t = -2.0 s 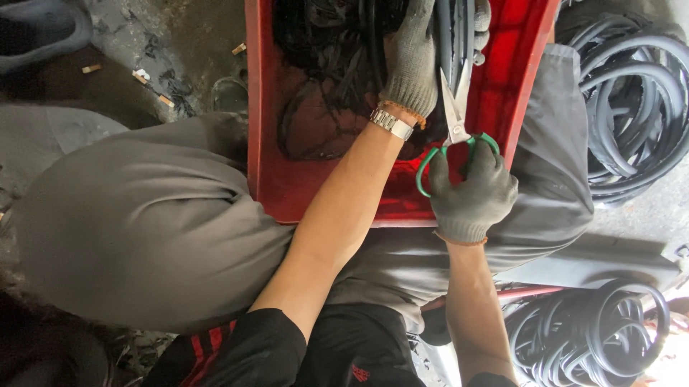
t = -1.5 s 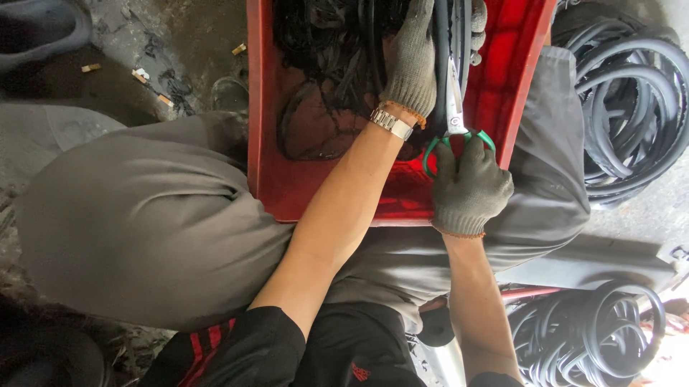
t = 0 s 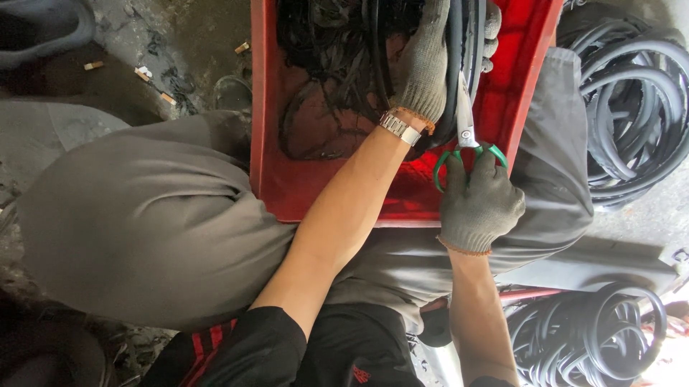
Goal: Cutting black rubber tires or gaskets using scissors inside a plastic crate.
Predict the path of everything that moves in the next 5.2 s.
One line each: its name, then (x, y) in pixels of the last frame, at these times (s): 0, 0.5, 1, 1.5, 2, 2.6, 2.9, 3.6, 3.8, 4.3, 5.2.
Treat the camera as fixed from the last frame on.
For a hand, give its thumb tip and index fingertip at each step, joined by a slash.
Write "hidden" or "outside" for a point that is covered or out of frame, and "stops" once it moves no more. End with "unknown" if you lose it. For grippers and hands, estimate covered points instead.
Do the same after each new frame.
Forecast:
green-handled scissors: (466, 137) (470, 123) (461, 151) (463, 142) (468, 140) (467, 132) (472, 124) (465, 128) (468, 125) (526, 153) (471, 139)
left hand: (441, 1)/(478, 5) (454, 7)/(490, 20) outside/(477, 2) outside/(476, 4) (454, 2)/(485, 15) (452, 7)/(481, 22) (454, 0)/(498, 11) outside/(484, 10) (451, 3)/(481, 15) outside/(494, 5) (448, 1)/(481, 24)
right hand: (449, 156)/(480, 148) (453, 145)/(479, 150) (448, 169)/(477, 159) (448, 162)/(468, 172) (448, 162)/(470, 174) (450, 155)/(471, 160) (454, 148)/(475, 153) (442, 149)/(480, 142) (447, 147)/(477, 155) (510, 177)/(513, 160) (454, 164)/(478, 165)

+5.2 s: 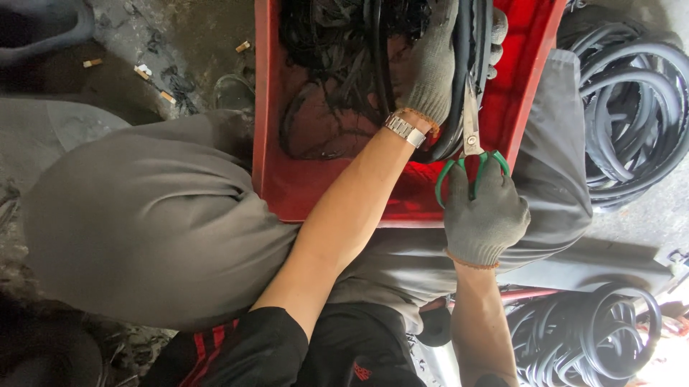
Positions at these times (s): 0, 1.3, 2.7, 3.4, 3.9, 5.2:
green-handled scissors: (472, 141) (476, 135) (482, 130) (482, 115) (493, 119) (474, 134)
black rubber gasket ring: (472, 52) (481, 54) (482, 51) (483, 50) (483, 51) (490, 51)
left hand: (450, 3)/(482, 27) (463, 3)/(498, 29) (468, 0)/(496, 33) (468, 8)/(509, 14) (467, 10)/(491, 41) (478, 14)/(506, 26)
right hand: (454, 166)/(478, 167) (457, 160)/(486, 156) (463, 153)/(491, 154) (459, 140)/(485, 151) (478, 147)/(498, 147) (450, 156)/(472, 160)

